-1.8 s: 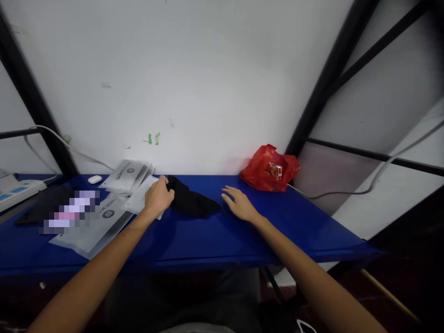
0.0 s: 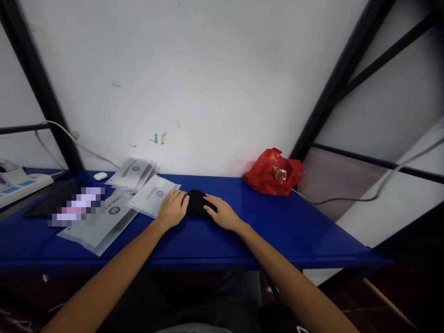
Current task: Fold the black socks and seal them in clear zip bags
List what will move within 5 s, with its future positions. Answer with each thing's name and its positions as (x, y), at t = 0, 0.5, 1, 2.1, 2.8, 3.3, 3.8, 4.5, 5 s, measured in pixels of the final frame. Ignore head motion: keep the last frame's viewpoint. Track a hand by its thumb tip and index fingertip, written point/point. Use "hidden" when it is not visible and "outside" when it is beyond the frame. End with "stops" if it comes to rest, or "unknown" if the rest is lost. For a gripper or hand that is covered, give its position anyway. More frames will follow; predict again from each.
black socks: (196, 203) (206, 205) (248, 210) (247, 209) (238, 206) (233, 207) (231, 205) (228, 204) (227, 210)
frosted zip bag with logo: (153, 195) (155, 194) (184, 199) (189, 197) (190, 195) (187, 195) stops
left hand: (187, 197)/(187, 195) (173, 198)/(172, 200) (188, 209)/(192, 210) (181, 204)/(181, 207) (174, 204)/(176, 206) (173, 205)/(175, 206) (172, 205)/(174, 206) (169, 205)/(174, 205) (167, 201)/(173, 201)
right hand: (205, 206)/(202, 197) (193, 204)/(191, 199) (231, 207)/(229, 201) (197, 211)/(195, 202) (233, 214)/(238, 207) (241, 221)/(232, 203) (238, 217)/(229, 200) (238, 211)/(226, 197) (242, 215)/(225, 203)

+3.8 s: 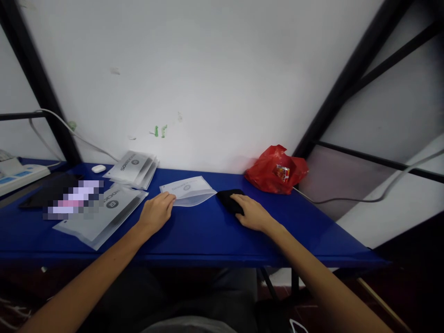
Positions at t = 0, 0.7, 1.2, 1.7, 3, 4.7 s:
black socks: (232, 202) (229, 200) (228, 206) (200, 209) (193, 210) hidden
left hand: (172, 200)/(174, 201) (169, 200)/(173, 200) (167, 196)/(172, 195) (172, 196)/(176, 196) (185, 200)/(189, 202) (174, 205)/(182, 204)
right hand: (239, 213)/(230, 197) (239, 207)/(227, 193) (243, 212)/(226, 199) (212, 217)/(198, 203) (206, 214)/(188, 196) (191, 202)/(182, 188)

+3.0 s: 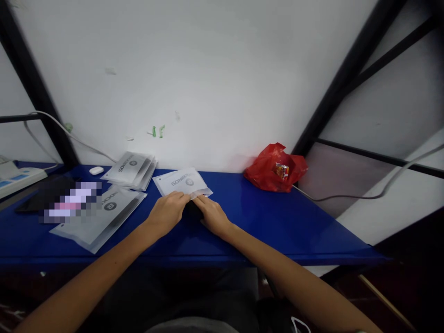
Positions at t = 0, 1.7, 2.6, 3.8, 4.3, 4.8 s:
black socks: (192, 211) hidden (187, 210) (190, 206) (194, 198) (198, 196)
frosted zip bag with logo: (182, 184) (186, 195) (186, 197) (186, 197) (188, 197) (189, 199)
left hand: (184, 201)/(188, 203) (173, 206)/(181, 205) (167, 211)/(176, 208) (164, 200)/(172, 203) (166, 194)/(173, 199) (167, 190)/(172, 195)
right hand: (205, 214)/(187, 197) (190, 203)/(180, 189) (199, 217)/(194, 210) (204, 217)/(200, 212) (209, 205)/(207, 206) (200, 202)/(202, 195)

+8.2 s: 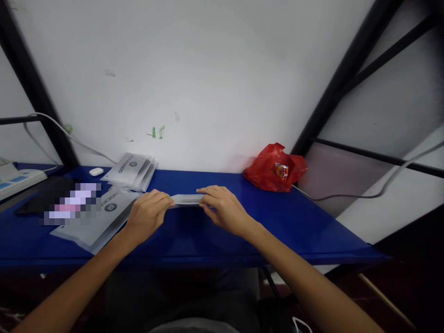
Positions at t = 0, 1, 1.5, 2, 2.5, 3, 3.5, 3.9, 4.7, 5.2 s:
frosted zip bag with logo: (187, 200) (185, 198) (185, 198) (184, 198) (183, 198) (182, 195) (179, 189) (175, 178) (176, 172) (172, 174)
left hand: (170, 202)/(173, 206) (168, 208)/(166, 197) (167, 207)/(167, 199) (174, 207)/(174, 190) (182, 209)/(181, 193) unknown
right hand: (204, 205)/(199, 206) (208, 209)/(207, 200) (208, 209)/(208, 200) (204, 209)/(202, 194) (196, 210)/(193, 195) (193, 206)/(191, 193) (188, 199)/(187, 187) (180, 186)/(182, 177) (184, 179)/(188, 171) (206, 197)/(208, 190)

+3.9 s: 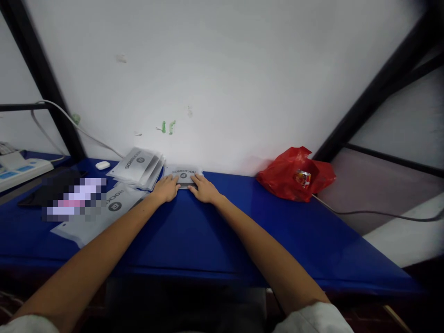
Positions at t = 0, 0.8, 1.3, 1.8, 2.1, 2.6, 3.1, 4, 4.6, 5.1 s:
frosted zip bag with logo: (104, 214) (104, 214) (104, 214) (104, 214) (104, 217) (110, 217) (149, 229) (198, 210) (196, 202) (184, 198)
left hand: (180, 185)/(178, 178) (186, 175)/(185, 167) (192, 207)/(189, 197) (184, 206)/(185, 198) (137, 199)/(136, 195) (123, 203)/(118, 194) (162, 223)/(158, 204) (210, 233)/(213, 220) (201, 214)/(203, 215) (184, 206)/(192, 206)
right hand: (189, 187)/(191, 177) (193, 179)/(198, 171) (217, 202)/(218, 193) (218, 201)/(219, 194) (218, 202)/(219, 194) (219, 202)/(219, 194) (219, 202)/(219, 195) (222, 199)/(216, 203) (222, 197)/(215, 199) (219, 205)/(216, 205)

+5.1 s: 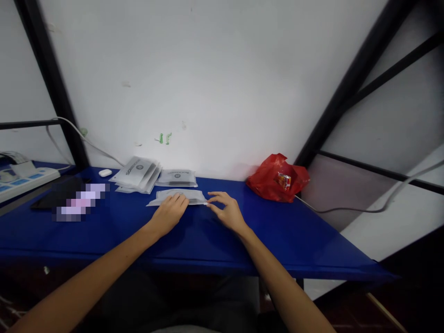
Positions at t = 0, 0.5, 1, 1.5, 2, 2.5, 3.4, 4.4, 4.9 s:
frosted zip bag with logo: (178, 198) (177, 198) (183, 196) (185, 205) (182, 217) (198, 229) (188, 224) (111, 223) (102, 216)
black socks: hidden hidden hidden hidden (193, 219) (208, 224) (211, 208) (209, 207) (198, 206)
left hand: (178, 205)/(185, 206) (202, 209)/(202, 209) (177, 204)/(179, 205) (172, 225)/(171, 227) (190, 205)/(188, 199) (185, 204)/(187, 205) (158, 207)/(160, 210) (143, 219)/(150, 215) (165, 203)/(170, 197)
right hand: (208, 203)/(207, 203) (204, 206)/(201, 208) (212, 202)/(208, 203) (217, 199)/(214, 198) (205, 214)/(204, 214) (203, 216)/(201, 206) (218, 208)/(217, 207) (219, 205)/(218, 204) (216, 196)/(213, 195)

